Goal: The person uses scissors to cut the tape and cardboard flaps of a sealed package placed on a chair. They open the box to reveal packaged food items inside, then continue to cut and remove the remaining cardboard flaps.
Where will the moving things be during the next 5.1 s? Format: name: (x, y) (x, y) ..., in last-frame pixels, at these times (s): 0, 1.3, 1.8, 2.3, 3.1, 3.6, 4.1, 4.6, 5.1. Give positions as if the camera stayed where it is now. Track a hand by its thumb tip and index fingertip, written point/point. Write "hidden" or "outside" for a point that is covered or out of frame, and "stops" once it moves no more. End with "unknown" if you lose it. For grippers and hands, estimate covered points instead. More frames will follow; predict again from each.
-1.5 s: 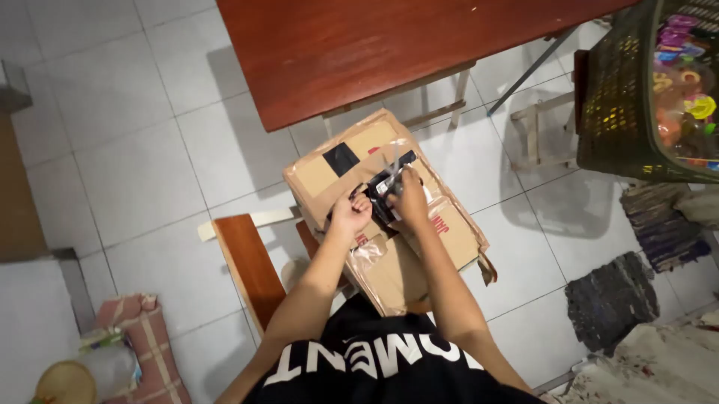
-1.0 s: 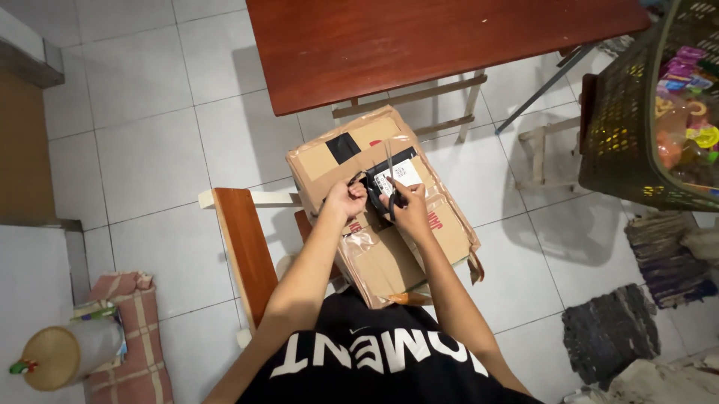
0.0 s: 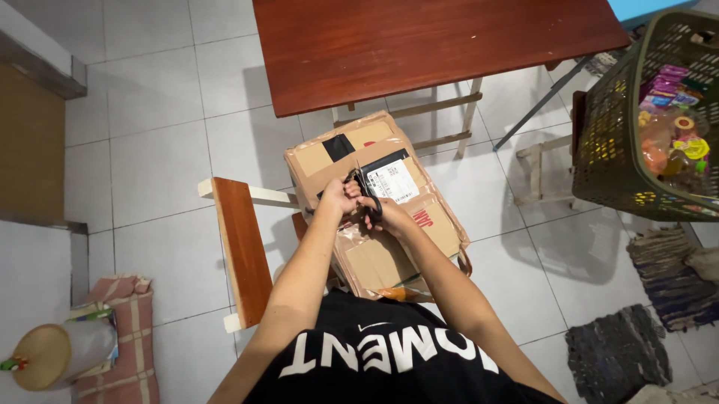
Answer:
black-handled scissors: (371, 200) (348, 166) (349, 163) (350, 165) (351, 166) (351, 167) (348, 165) stops
taped cardboard box: (377, 206) (364, 197) stops
left hand: (349, 175)/(347, 182) (337, 164)/(335, 178) (342, 166)/(338, 177) (342, 165)/(338, 177) (339, 164)/(339, 173) (341, 162)/(338, 172) stops
right hand: (356, 196)/(360, 207) (333, 155)/(345, 173) (340, 152)/(348, 176) (342, 157)/(347, 179) (335, 161)/(345, 179) (340, 155)/(343, 177) (333, 156)/(340, 178) (338, 146)/(345, 172) (346, 150)/(348, 175)

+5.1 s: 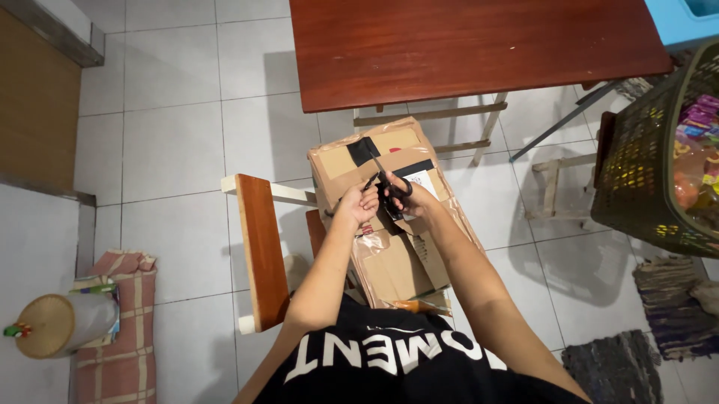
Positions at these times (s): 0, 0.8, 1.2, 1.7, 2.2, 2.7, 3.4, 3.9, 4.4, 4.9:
black-handled scissors: (385, 180) (382, 175) (384, 173) (388, 181) (400, 210) (385, 157) (385, 166) (387, 218) (393, 256) (394, 271)
taped cardboard box: (395, 213) (395, 213) (397, 214) (395, 218) (397, 220) (384, 219) (382, 220) (378, 214) stops
left hand: (371, 178)/(366, 186) (368, 178)/(368, 189) (375, 181)/(379, 191) (365, 178)/(358, 186) (361, 181)/(356, 191) (358, 186)/(350, 197) (352, 198)/(341, 211) (355, 211)/(352, 219) (229, 216)/(227, 221) (155, 241)/(154, 245)
right hand: (387, 169)/(384, 193) (375, 164)/(379, 187) (377, 163)/(386, 184) (380, 170)/(386, 193) (395, 205)/(395, 223) (373, 160)/(392, 151) (375, 169)/(391, 158) (378, 203)/(392, 201) (376, 243)/(391, 238) (369, 267)/(385, 263)

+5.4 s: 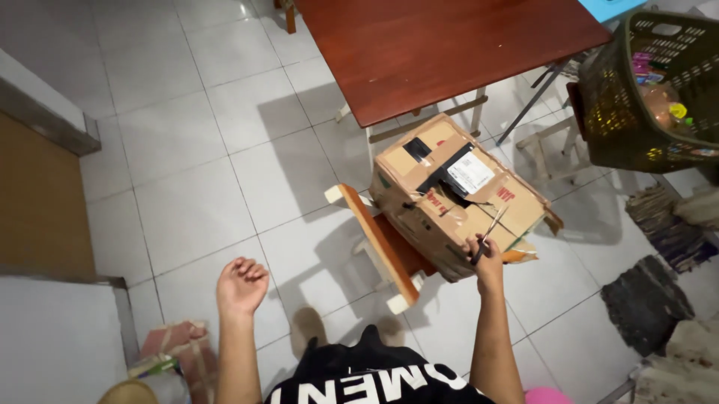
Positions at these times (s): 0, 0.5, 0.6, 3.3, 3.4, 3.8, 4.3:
black-handled scissors: (483, 240) (431, 209) (425, 213) hidden hidden (715, 109) (544, 77)
left hand: (238, 258)/(238, 263) (153, 261)/(148, 264) (157, 258)/(150, 261) unknown
right hand: (467, 234)/(475, 233) (415, 208)/(422, 208) (410, 211)/(417, 210) unknown

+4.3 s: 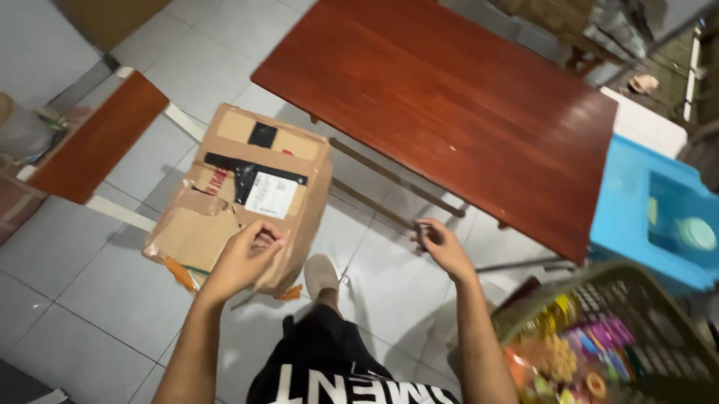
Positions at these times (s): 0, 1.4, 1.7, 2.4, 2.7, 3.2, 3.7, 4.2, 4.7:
black-handled scissors: (420, 231) (307, 164) (305, 154) (250, 172) (227, 192) (244, 193) (252, 193) (281, 196) (278, 221)
taped cardboard box: (244, 199) (251, 217) (251, 207) (251, 209) (251, 200) (255, 211) (244, 198) stops
left hand: (281, 243)/(279, 235) (250, 194)/(243, 192) (243, 199)/(246, 196) (260, 207)/(248, 204) (247, 220)/(244, 225) (252, 235)/(252, 234) (262, 217)/(253, 228) (225, 221)/(218, 233) (258, 233)/(252, 235)
right hand: (417, 237)/(416, 220) (312, 173)/(305, 164) (313, 164)/(303, 153) (244, 185)/(233, 170) (227, 207)/(220, 204) (248, 211)/(240, 198) (252, 212)/(243, 200) (297, 211)/(280, 197) (299, 224)/(273, 217)

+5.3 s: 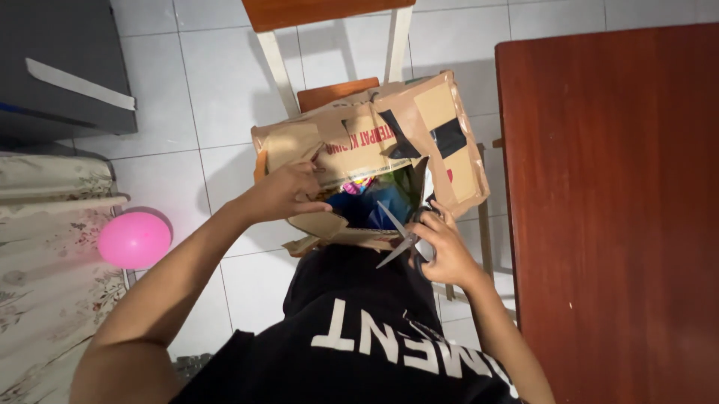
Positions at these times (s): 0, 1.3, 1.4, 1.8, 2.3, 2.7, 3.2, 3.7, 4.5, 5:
black-handled scissors: (409, 239) (400, 228) (397, 226) (430, 235) (462, 223) (458, 188) (467, 173) (474, 173) (470, 178) (485, 185)
taped cardboard box: (371, 166) (378, 169) (374, 167) (359, 164) (356, 162) (361, 156) (362, 152) (362, 158) (358, 166) (359, 169)
left hand: (326, 214)/(307, 205) (420, 186)/(430, 173) (435, 162)/(429, 168) (423, 149)/(417, 149) (417, 149)/(414, 144) (423, 150)/(418, 142) (423, 147)/(410, 135) (421, 154)/(411, 137) (416, 160)/(409, 144) (415, 163)/(409, 147)
right hand: (411, 255)/(406, 233) (388, 244)/(395, 219) (383, 243)/(391, 217) (400, 237)/(405, 212) (446, 221)/(462, 205) (442, 184)/(446, 183) (463, 164)/(453, 181) (466, 164)/(460, 182) (453, 178)/(461, 188) (476, 175)/(470, 194)

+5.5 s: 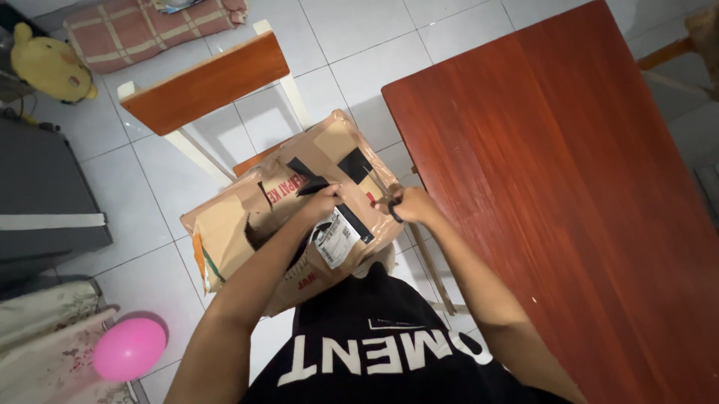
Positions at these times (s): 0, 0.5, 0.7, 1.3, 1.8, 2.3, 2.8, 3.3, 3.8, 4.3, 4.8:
black-handled scissors: (388, 198) (383, 186) (390, 185) (399, 156) (381, 192) (384, 198) (390, 200) (386, 194) (384, 198) (384, 195) (378, 183)
left hand: (346, 195)/(343, 181) (346, 195)/(342, 182) (346, 195)/(342, 182) (344, 191)/(342, 179) (334, 201)/(320, 212) (350, 177)/(341, 161) (360, 147)/(352, 160) (361, 172)/(333, 153) (354, 169)/(342, 163) (360, 167)/(344, 161) (362, 162)/(353, 153)
right hand: (379, 216)/(388, 201) (365, 188)/(375, 194) (376, 178)/(379, 190) (391, 170)/(401, 165) (372, 199)/(379, 198) (370, 202)/(378, 203) (372, 204)/(379, 200) (376, 198)/(381, 201) (370, 203)/(382, 206) (373, 201)/(383, 200) (368, 202)/(377, 191)

